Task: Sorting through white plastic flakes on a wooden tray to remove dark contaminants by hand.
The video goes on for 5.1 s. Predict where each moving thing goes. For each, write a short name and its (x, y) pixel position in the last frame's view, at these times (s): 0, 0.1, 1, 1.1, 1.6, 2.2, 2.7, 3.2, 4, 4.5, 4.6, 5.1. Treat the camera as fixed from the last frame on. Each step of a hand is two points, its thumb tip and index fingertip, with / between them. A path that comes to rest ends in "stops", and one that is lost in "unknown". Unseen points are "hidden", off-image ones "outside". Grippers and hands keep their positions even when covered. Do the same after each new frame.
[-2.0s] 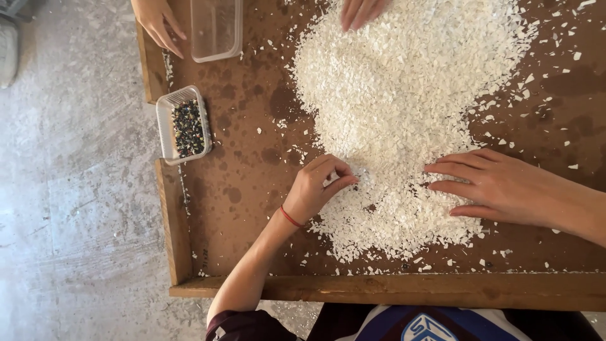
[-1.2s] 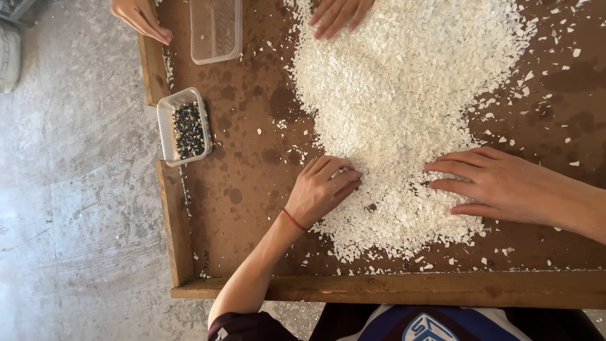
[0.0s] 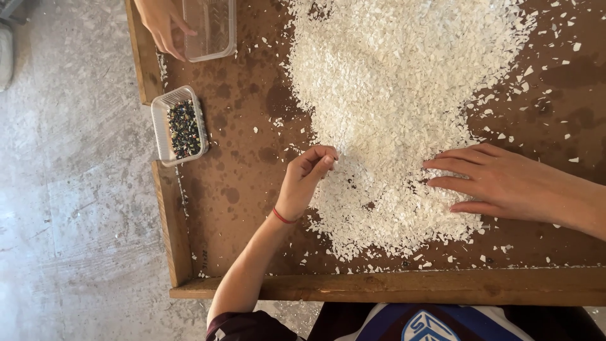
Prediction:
left hand: (331, 158)/(337, 160) (329, 157)/(335, 165) (302, 154)/(304, 159) (305, 160)/(306, 162) (294, 155)/(298, 156) (166, 148)/(168, 146) (239, 132)/(235, 130) (316, 158)/(316, 155) (322, 159)/(319, 158) (313, 156)/(313, 155) (309, 152)/(310, 152) (243, 127)/(255, 130)

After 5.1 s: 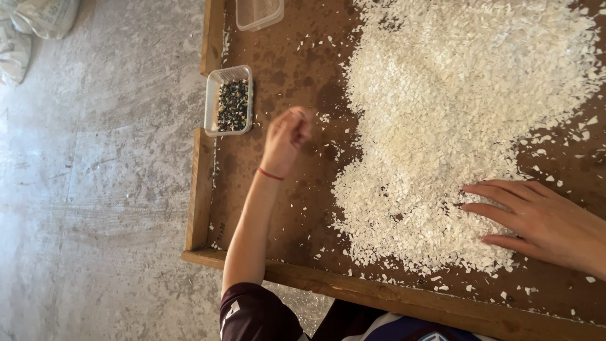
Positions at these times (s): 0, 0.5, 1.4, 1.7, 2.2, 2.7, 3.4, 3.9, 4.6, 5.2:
left hand: (297, 114)/(307, 119) (215, 111)/(212, 111) (373, 149)/(371, 138) (372, 149)/(372, 140) (364, 145)/(362, 145) (371, 149)/(372, 140) (366, 143)/(360, 140) (359, 139)/(359, 143) (359, 143)/(362, 147) (224, 111)/(227, 119)

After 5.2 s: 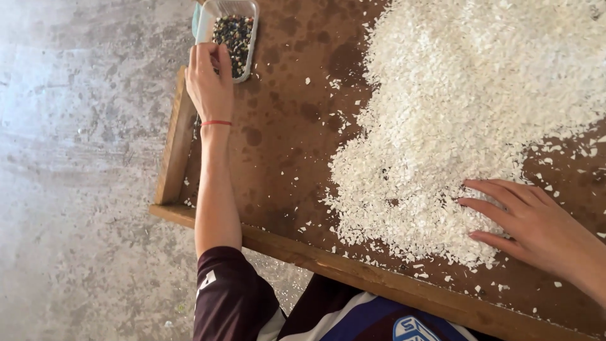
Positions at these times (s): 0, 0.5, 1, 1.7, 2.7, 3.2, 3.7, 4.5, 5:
left hand: (221, 46)/(222, 57) (223, 50)/(228, 44) (373, 127)/(369, 117) (304, 293)/(284, 261) (439, 224)/(458, 204) (440, 223)/(456, 203) (434, 223)/(447, 203) (449, 224)/(457, 210) (452, 226)/(462, 220)
right hand: (477, 240)/(460, 200) (477, 236)/(460, 201) (507, 225)/(474, 213) (523, 218)/(492, 204) (476, 225)/(461, 206) (464, 219)/(465, 205) (457, 210)/(467, 211) (486, 212)/(480, 211) (458, 225)/(468, 225)

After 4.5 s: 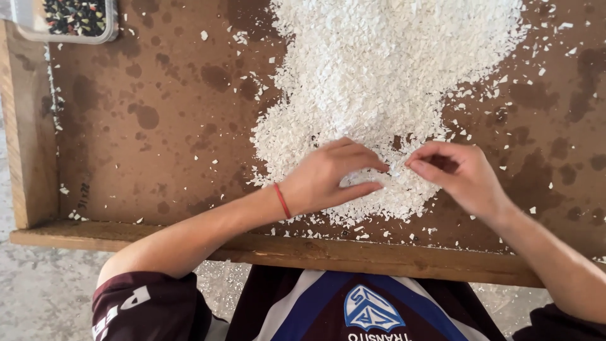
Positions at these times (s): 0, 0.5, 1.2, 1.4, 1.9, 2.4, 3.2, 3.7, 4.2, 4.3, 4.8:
pile of white plastic flakes: (367, 90) (367, 90) (367, 90) (367, 90) (386, 88) (360, 99) (339, 105) (375, 102) (391, 108) (392, 107) (386, 105)
left hand: (382, 191)/(388, 174) (385, 192)/(393, 183) outside outside (317, 212)/(336, 177) (255, 216)/(264, 165) (241, 209)/(261, 185) (336, 230)/(364, 199) (355, 217)/(387, 200) (340, 217)/(368, 207) (323, 239)/(354, 201)
right hand: (413, 168)/(407, 167) (390, 189)/(400, 187) (385, 217)/(391, 215) (381, 218)/(378, 214) (380, 221)/(366, 207) (305, 225)/(289, 184) (321, 236)/(298, 208) (426, 221)/(399, 195) (409, 235)/(392, 214) (400, 242)/(378, 217) (407, 251)/(385, 215)

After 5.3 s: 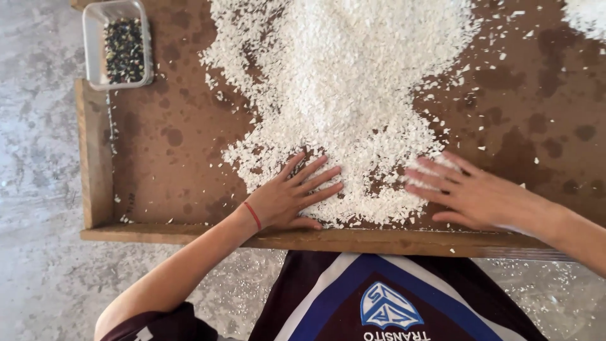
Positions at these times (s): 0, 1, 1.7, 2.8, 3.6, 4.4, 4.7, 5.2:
pile of white plastic flakes: (339, 102) (336, 102) (336, 106) (346, 101) (348, 102) (348, 102) (352, 105) (356, 98)
left hand: (323, 232)/(345, 184) (380, 233)/(412, 204) (369, 226)/(400, 207) (324, 209)/(338, 157) (340, 230)/(370, 183) (337, 228)/(367, 191) (352, 228)/(378, 183) (345, 182)/(364, 140)
right hand: (430, 221)/(403, 189) (441, 172)/(433, 118) (414, 198)/(403, 141) (398, 155)/(379, 132) (406, 190)/(387, 148) (408, 207)/(388, 167) (395, 204)/(384, 161) (362, 156)/(349, 115)

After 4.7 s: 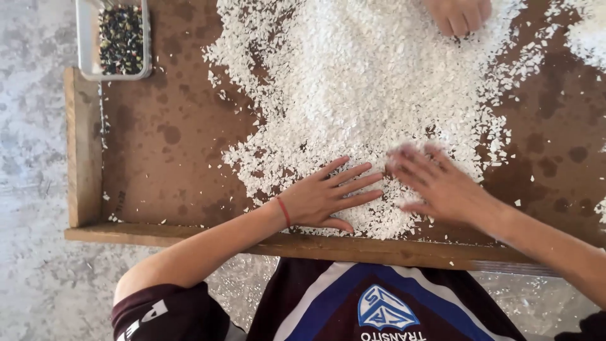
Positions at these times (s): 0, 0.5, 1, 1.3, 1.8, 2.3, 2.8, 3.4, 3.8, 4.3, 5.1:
pile of white plastic flakes: (358, 112) (365, 105) (363, 103) (361, 107) (369, 103) (372, 104) (366, 99) (368, 100) (364, 97) (364, 99) (362, 107)
left hand: (354, 236)/(383, 193) (349, 190)/(371, 149) (327, 206)/(342, 153) (327, 218)/(347, 165) (320, 223)/(343, 169) (277, 185)/(277, 125) (274, 174)/(268, 120) (301, 192)/(311, 132) (300, 172)/(295, 115) (298, 165)/(288, 105) (307, 229)/(337, 192)
right hand: (396, 213)/(387, 170) (368, 164)/(358, 122) (388, 174)/(376, 134) (369, 204)/(355, 164) (368, 200)/(357, 153) (349, 201)/(338, 158) (359, 184)/(351, 139) (336, 171)/(324, 131) (336, 168)/(330, 134) (338, 187)/(317, 146) (386, 199)/(364, 162)

